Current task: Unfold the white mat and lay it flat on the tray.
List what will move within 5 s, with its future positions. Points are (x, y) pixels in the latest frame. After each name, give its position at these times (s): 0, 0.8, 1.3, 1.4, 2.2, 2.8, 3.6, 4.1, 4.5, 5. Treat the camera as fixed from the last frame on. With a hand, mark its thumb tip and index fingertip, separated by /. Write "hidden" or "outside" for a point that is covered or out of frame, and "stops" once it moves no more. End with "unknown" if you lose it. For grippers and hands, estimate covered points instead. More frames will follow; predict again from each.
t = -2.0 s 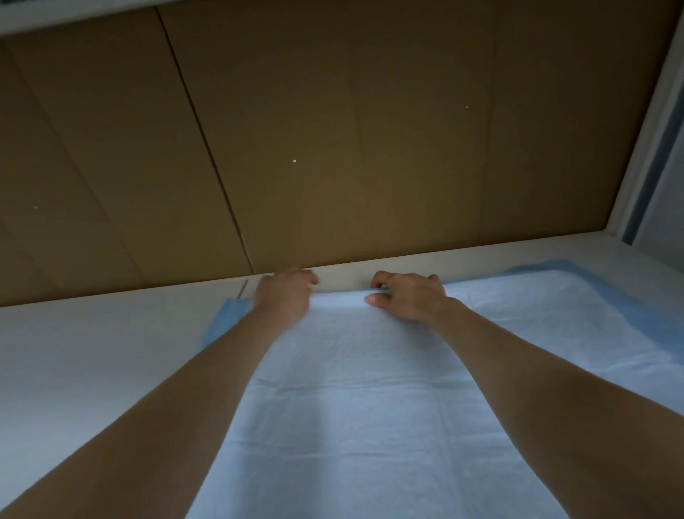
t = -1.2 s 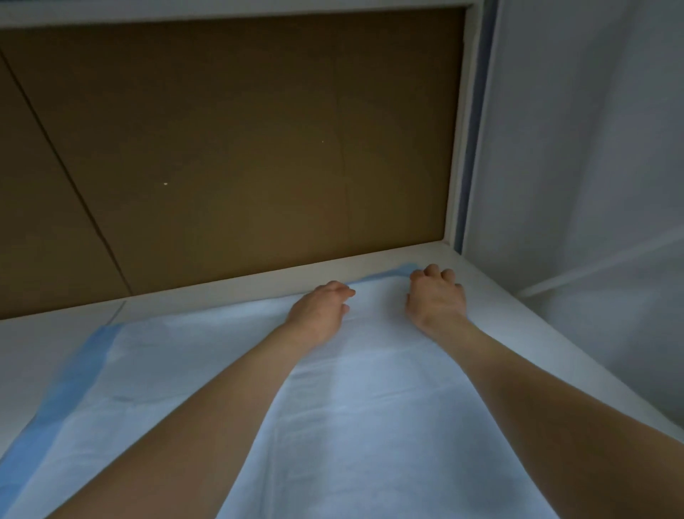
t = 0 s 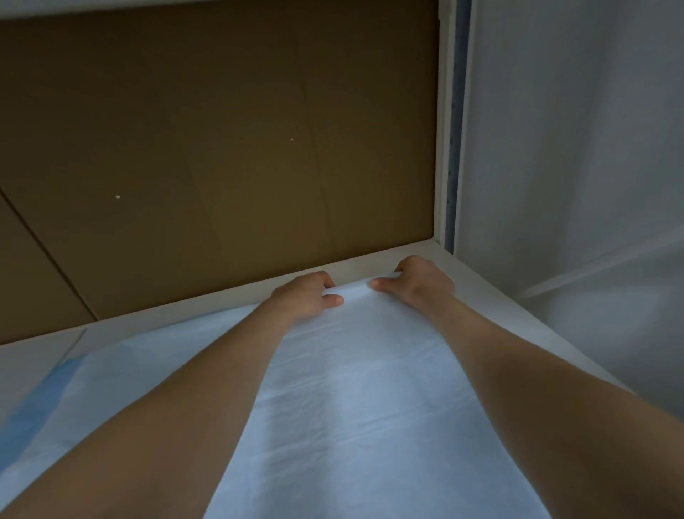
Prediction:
white mat with blue border: (299, 412) (297, 406) (288, 404) (284, 407) (277, 406) (286, 401) (292, 397) (292, 393) (297, 392) (274, 427)
left hand: (340, 297)/(330, 292) (238, 324)/(232, 311) (218, 322)/(192, 332) (213, 323)/(184, 333) (207, 331)/(191, 318) (201, 343)/(206, 314) (127, 364)/(100, 363) (107, 351)/(115, 350) (109, 354)/(114, 341) (12, 435)/(39, 414)
right hand: (371, 277)/(396, 278) (273, 314)/(286, 299) (243, 315)/(282, 311) (239, 315)/(278, 314) (254, 318)/(263, 299) (291, 313)/(280, 299) (168, 373)/(197, 346) (163, 362)/(194, 329) (169, 370)/(200, 342) (201, 400)/(211, 371)

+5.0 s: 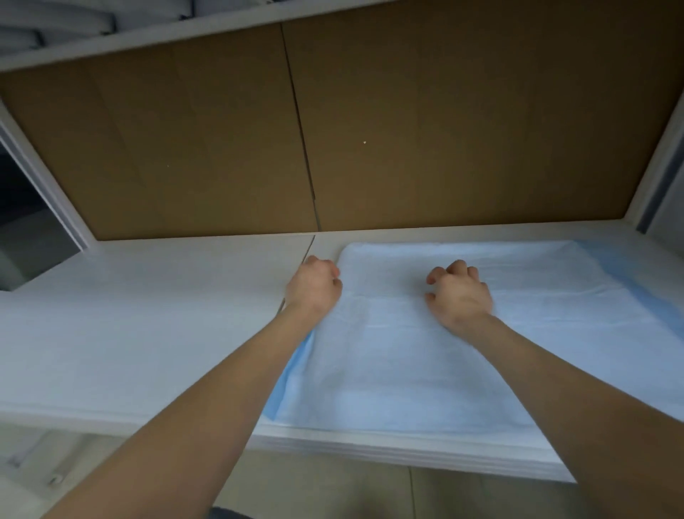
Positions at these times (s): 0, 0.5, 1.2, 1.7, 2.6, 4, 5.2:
white mat with blue border: (486, 319) (495, 322) (495, 313) (494, 315) (503, 321) (508, 334) (506, 334)
left hand: (331, 275)/(335, 270) (343, 323)/(321, 313) (337, 308)/(337, 310) (334, 306)/(320, 304) (329, 360)/(311, 360) (297, 389)/(303, 387) (311, 374)/(325, 357)
right hand: (431, 289)/(431, 274) (422, 324)/(435, 302) (421, 315)/(434, 295) (421, 321)/(431, 303) (444, 361)/(457, 340) (412, 376)/(440, 359) (442, 381)/(426, 367)

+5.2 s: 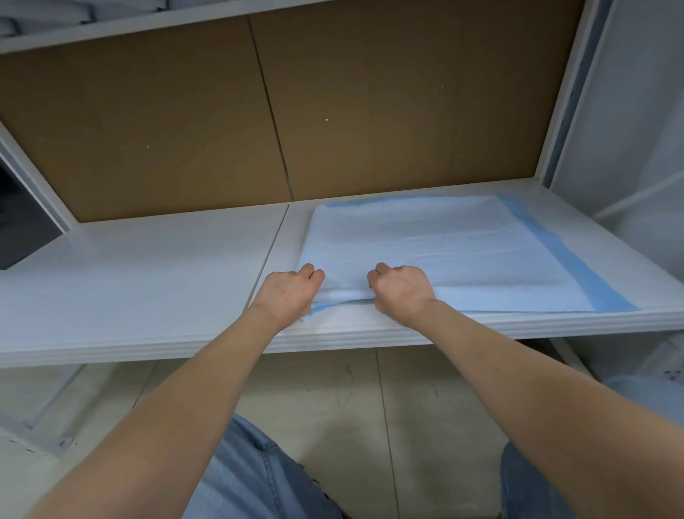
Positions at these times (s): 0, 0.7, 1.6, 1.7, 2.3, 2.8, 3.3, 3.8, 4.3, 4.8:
left hand: (296, 291)/(306, 280) (304, 305)/(310, 300) (295, 284)/(288, 266) (320, 271)/(321, 254) (427, 287)/(430, 277) (434, 301)/(432, 285) (525, 281)/(518, 275) (523, 290)/(523, 275) (549, 282)/(543, 274) (544, 283)/(541, 271)
right hand: (389, 284)/(379, 280) (383, 299)/(373, 288) (414, 304)/(405, 290) (432, 304)/(424, 291) (486, 284)/(477, 277) (498, 293)/(477, 281) (559, 282)/(541, 275) (578, 290)/(566, 269) (579, 281)/(588, 280) (621, 286)/(624, 262)

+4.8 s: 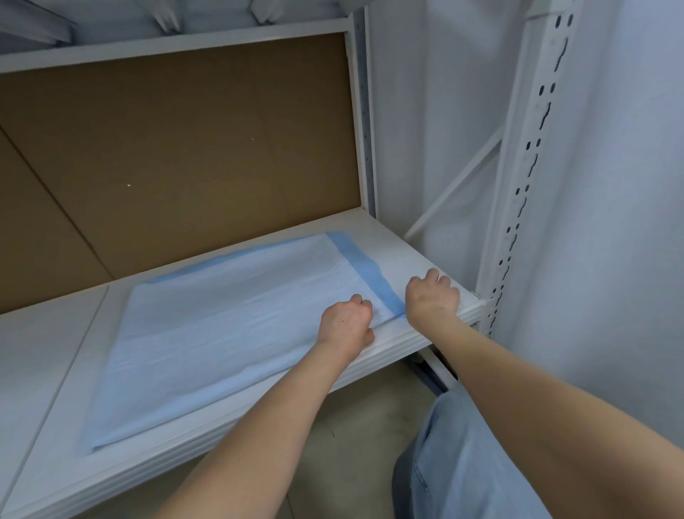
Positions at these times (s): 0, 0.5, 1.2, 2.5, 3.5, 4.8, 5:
white mat with blue border: (246, 318) (244, 317) (244, 320) (248, 321) (258, 320) (272, 322) (273, 321)
left hand: (363, 320)/(361, 308) (360, 313)/(362, 297) (336, 280)/(341, 283) (330, 298)/(322, 281) (357, 313)/(354, 289) (310, 266)/(312, 257) (311, 264)/(312, 252)
right hand: (421, 305)/(420, 282) (364, 301)/(378, 303) (373, 269)/(372, 262) (361, 280)/(365, 281) (386, 286)/(400, 288) (342, 243)/(345, 241) (338, 241)/(343, 242)

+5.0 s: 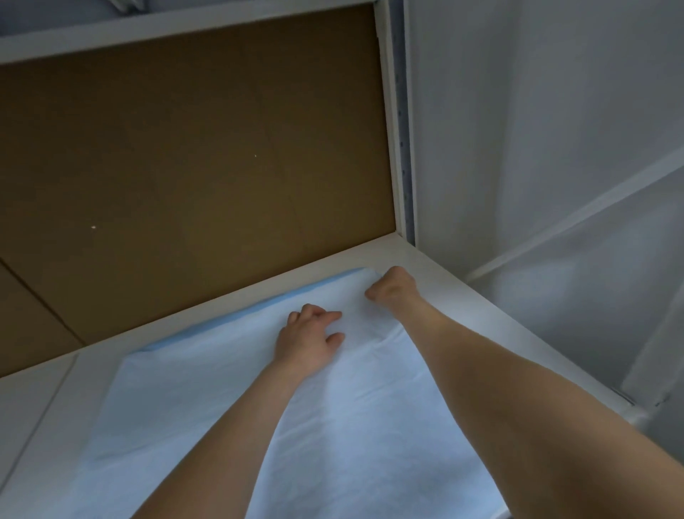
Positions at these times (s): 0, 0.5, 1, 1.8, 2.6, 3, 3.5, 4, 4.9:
white mat with blue border: (289, 412) (289, 411) (287, 398) (288, 391) (289, 392) (282, 395) (288, 392) (287, 387) (272, 420)
left hand: (340, 328)/(339, 306) (343, 329)/(342, 308) (251, 326)/(247, 309) (237, 318)/(210, 336) (227, 330)/(208, 331) (170, 351)/(152, 354) (169, 348)/(152, 334) (230, 337)/(226, 312) (99, 496)/(102, 454)
right hand: (375, 290)/(381, 288) (375, 283)/(390, 281) (318, 296)/(329, 280) (305, 293)/(338, 288) (313, 297)/(339, 280) (331, 286)/(349, 275) (355, 280)/(367, 268) (371, 284)/(373, 287) (374, 366)/(384, 342)

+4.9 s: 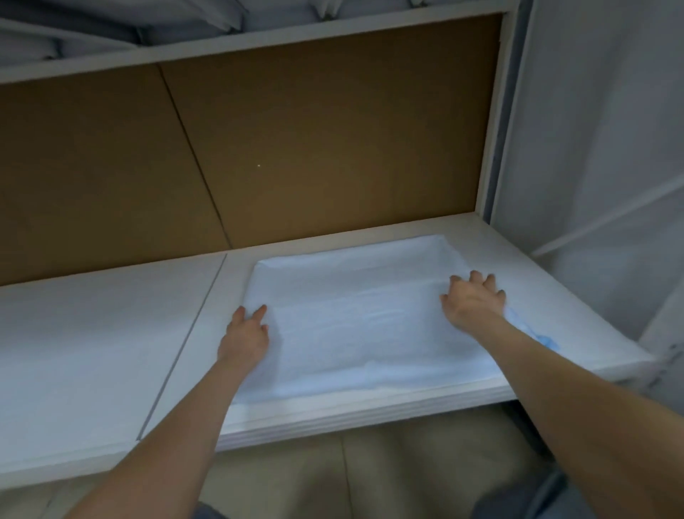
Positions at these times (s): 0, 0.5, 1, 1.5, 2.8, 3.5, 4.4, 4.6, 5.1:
left hand: (263, 326)/(261, 307) (245, 342)/(252, 321) (352, 386)/(350, 372) (340, 383)/(348, 365) (408, 353)/(419, 341) (416, 357)/(416, 342) (346, 377)/(345, 360) (340, 376)/(344, 360) (291, 389)/(289, 371)
right hand: (448, 293)/(457, 283) (471, 311)/(467, 304) (406, 377)/(405, 359) (425, 365)/(406, 352) (513, 338)/(507, 337) (489, 345)/(478, 336) (467, 354)/(461, 342) (471, 354)/(464, 339) (406, 370)/(410, 351)

